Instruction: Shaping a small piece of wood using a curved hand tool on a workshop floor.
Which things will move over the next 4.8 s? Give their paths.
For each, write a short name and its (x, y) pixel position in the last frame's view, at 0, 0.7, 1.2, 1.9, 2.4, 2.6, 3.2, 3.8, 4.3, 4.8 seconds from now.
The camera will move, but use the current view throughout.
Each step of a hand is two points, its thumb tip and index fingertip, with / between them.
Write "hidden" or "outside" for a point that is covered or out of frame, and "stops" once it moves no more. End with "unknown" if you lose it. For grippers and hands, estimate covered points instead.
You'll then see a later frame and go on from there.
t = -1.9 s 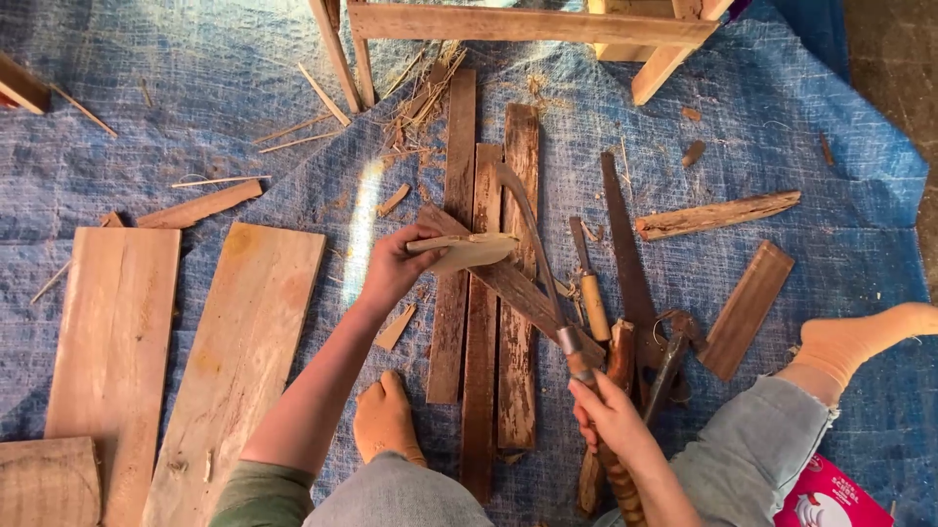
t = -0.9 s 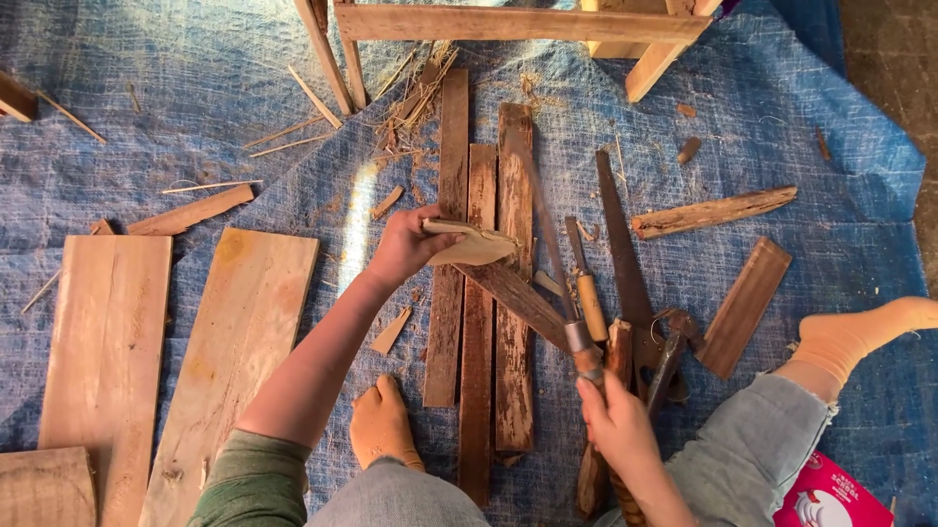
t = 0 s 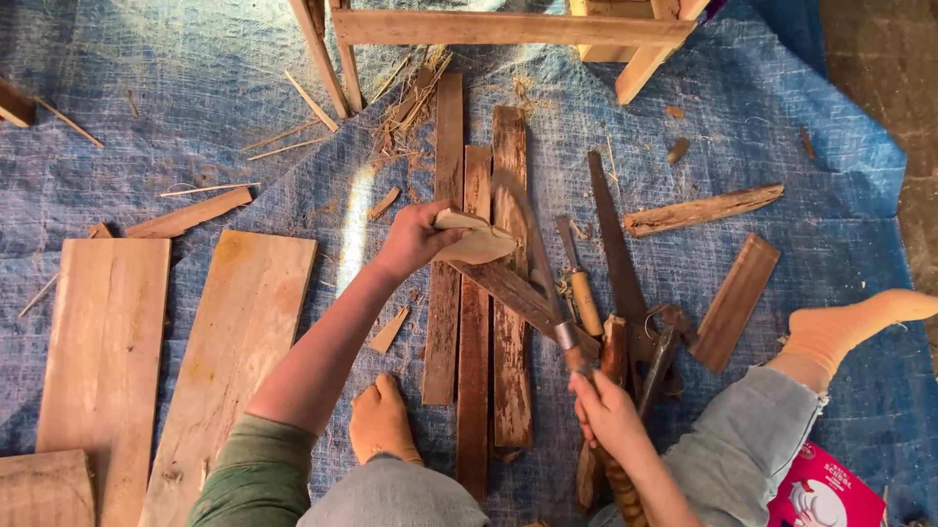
small pale wooden cutout: (475, 240) (475, 240) (472, 234) (470, 255) (474, 251) (472, 253) (470, 251) (472, 248) (463, 261) (466, 267)
curved billhook with wooden handle: (563, 328) (592, 319) (553, 330) (577, 312) (571, 331) (608, 319) (615, 316) (617, 324) (573, 347) (561, 353)
left hand: (464, 236)/(461, 227) (463, 236)/(463, 226) (454, 233)/(455, 221) (449, 263)/(451, 253) (454, 260)/(456, 246) (453, 263)/(452, 252) (449, 260)/(451, 247) (450, 259)/(452, 238) (430, 268)/(428, 228) (431, 275)/(425, 272)
right hand: (576, 381)/(568, 394) (601, 389)/(593, 388) (578, 368)/(562, 395) (597, 370)/(588, 378) (594, 374)/(588, 399) (624, 382)/(623, 386) (631, 377)/(631, 372) (632, 385)/(625, 373) (591, 395)/(607, 403) (588, 393)/(579, 423)

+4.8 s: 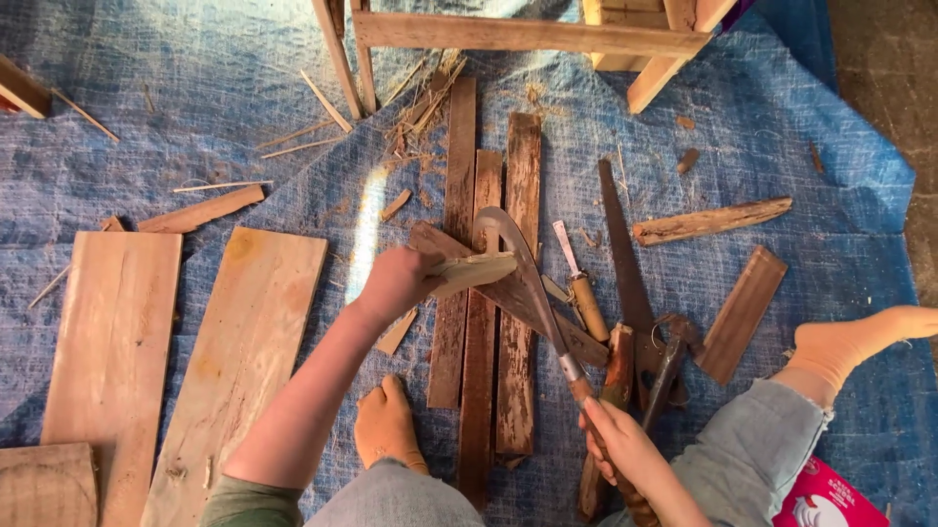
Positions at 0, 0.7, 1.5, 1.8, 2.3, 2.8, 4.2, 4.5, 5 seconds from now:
curved billhook with wooden handle: (566, 359) (586, 342) (616, 337) (597, 332) (591, 342) (593, 344) (596, 351) (579, 354) (603, 354)
left hand: (437, 279)/(431, 276) (448, 272)/(454, 261) (448, 267)/(458, 257) (455, 264)/(461, 262) (446, 269)/(454, 261) (438, 275)/(455, 253) (441, 272)/(446, 272) (452, 271)/(459, 266) (450, 271)/(457, 265)
right hand: (592, 399)/(583, 430) (607, 388)/(619, 398) (633, 398)/(632, 391) (615, 371)/(612, 401) (607, 390)/(620, 396) (613, 388)/(606, 414) (618, 408)/(613, 409) (598, 398)/(600, 420) (615, 403)/(625, 408)

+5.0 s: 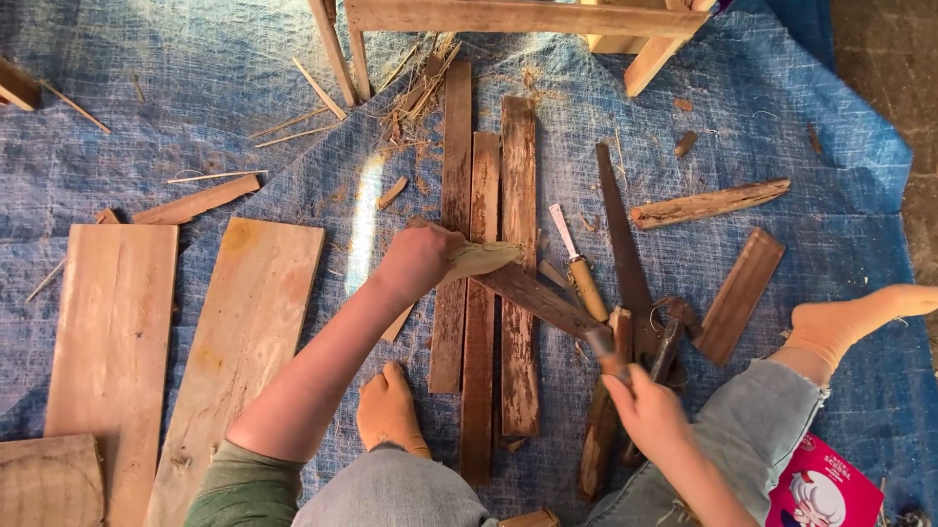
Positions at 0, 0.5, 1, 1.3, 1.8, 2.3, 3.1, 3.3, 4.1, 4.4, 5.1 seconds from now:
small pale wooden cutout: (478, 259) (474, 261) (472, 263) (473, 259) (461, 261) (454, 265) (464, 289) (466, 297) (472, 322) (468, 325) (438, 301)
curved billhook with wooden handle: (596, 337) (611, 330) (581, 340) (583, 339) (629, 326) (605, 333) (583, 349) (569, 345) (559, 317) stops
left hand: (444, 258)/(452, 252) (438, 264)/(442, 259) (437, 266)/(450, 255) (436, 262)/(455, 245) (423, 272)/(434, 246) (413, 276)/(427, 242) (421, 303)/(425, 284) (423, 312)/(427, 293) (444, 336)/(442, 310) (441, 327)/(438, 301) (402, 280)/(395, 274)
right hand: (609, 385)/(618, 389) (630, 391)/(623, 384) (605, 386)/(606, 413) (599, 384)/(615, 402) (643, 385)/(638, 382) (624, 382)/(623, 404) (592, 399)/(598, 408) (581, 394)/(597, 380) (510, 283)/(510, 288) (515, 278)/(512, 295) (537, 330)/(549, 307)

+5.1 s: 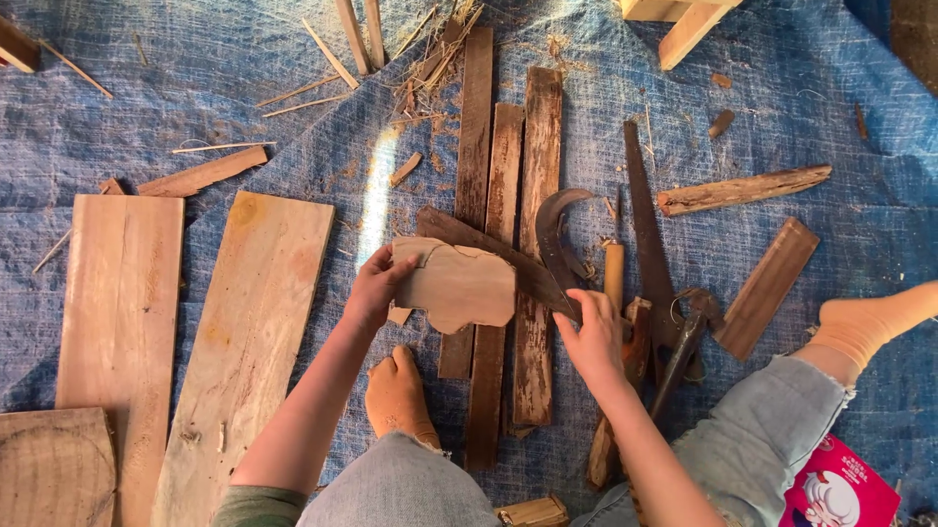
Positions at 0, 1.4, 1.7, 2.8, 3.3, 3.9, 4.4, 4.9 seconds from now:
small pale wooden cutout: (454, 284) (443, 303) (443, 303) (443, 303) (499, 307) (517, 278) (532, 227) (535, 213)
curved billhook with wooden handle: (573, 290) (573, 290) (573, 290) (573, 290) (573, 290) (596, 305) (572, 314) (573, 317)
short rough weathered wood stick: (743, 189) (456, 224) (145, 281) hidden hidden hidden hidden hidden
left hand: (417, 256)/(410, 249) (485, 315)/(481, 276) (210, 293)/(217, 295) (433, 295)/(429, 240) (449, 309)/(427, 259) (449, 279)/(432, 273) (450, 245)/(447, 225) (444, 243)/(433, 222)
right hand: (555, 316)/(570, 291) (494, 347)/(488, 291) (451, 348)/(445, 293) (576, 372)/(606, 327) (569, 365)/(597, 321) (579, 351)/(598, 322) (557, 360)/(553, 357) (557, 355)/(553, 364)

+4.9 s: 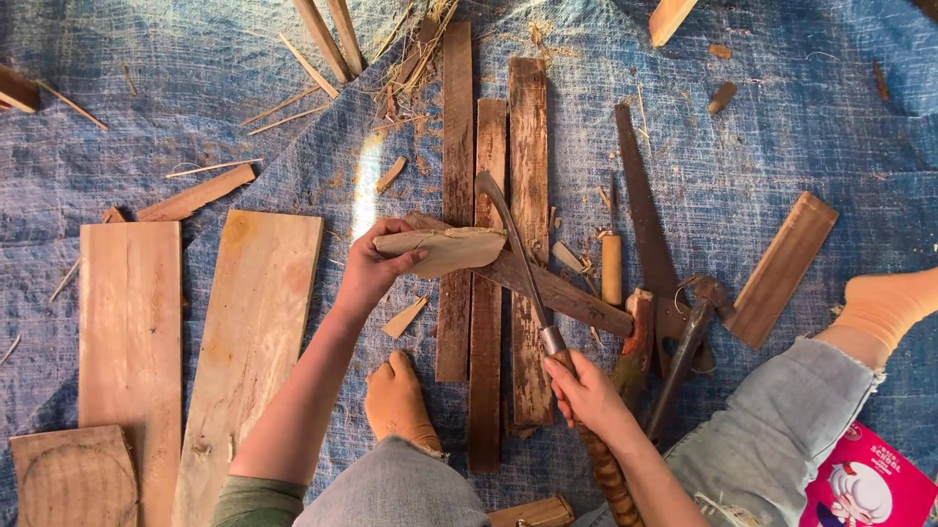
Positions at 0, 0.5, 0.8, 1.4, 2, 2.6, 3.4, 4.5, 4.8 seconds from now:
small pale wooden cutout: (446, 250) (458, 241) (452, 244) (450, 251) (456, 257) (445, 262) (441, 262) (417, 263) (414, 260)
curved billhook with wooden handle: (550, 332) (566, 320) (555, 326) (572, 342) (580, 350) (583, 353) (565, 348) (566, 347) (596, 358)
left hand: (424, 257)/(412, 237) (435, 248)/(431, 240) (431, 249)/(428, 247) (440, 254)/(436, 247) (440, 260)/(435, 251) (443, 261)/(437, 253) (440, 248)/(446, 242) (433, 248)/(440, 227) (428, 247)/(420, 241)
right hand: (550, 365)/(547, 374) (564, 356)/(561, 351) (558, 357)/(562, 375) (577, 376)/(573, 390) (586, 383)/(584, 396) (588, 390)/(581, 395) (570, 377)/(577, 396) (575, 373)/(578, 392) (602, 393)/(595, 383)

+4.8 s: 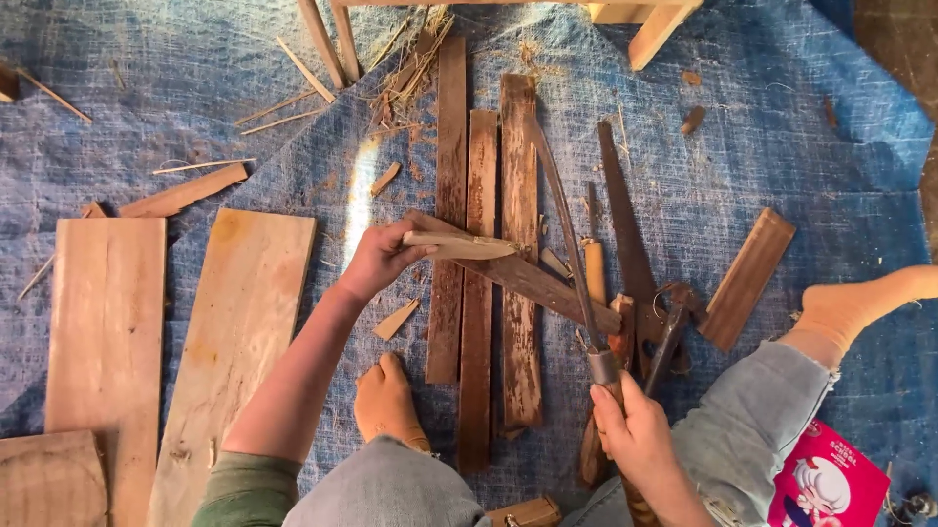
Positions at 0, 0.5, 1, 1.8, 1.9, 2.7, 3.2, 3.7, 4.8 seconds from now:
small pale wooden cutout: (463, 246) (459, 242) (467, 246) (449, 248) (443, 247) (474, 253) (471, 251) (469, 251) (460, 246)
curved billhook with wooden handle: (599, 356) (594, 355) (596, 353) (583, 339) (584, 341) (577, 336) (584, 342) (590, 345) (592, 340)
left hand: (430, 253)/(423, 247) (426, 248)/(424, 240) (432, 251)/(421, 248) (419, 265)/(419, 251) (421, 261)/(420, 245) (452, 258)/(451, 248) (446, 255)/(441, 249) (442, 254)/(439, 245) (429, 250)/(427, 240)
right hand: (597, 395)/(589, 386) (593, 394)/(591, 397) (595, 390)/(588, 392) (580, 366)/(579, 380) (579, 371)/(581, 384) (574, 347)/(568, 368) (581, 355)/(573, 376) (593, 358)/(584, 381) (591, 352)/(581, 373)

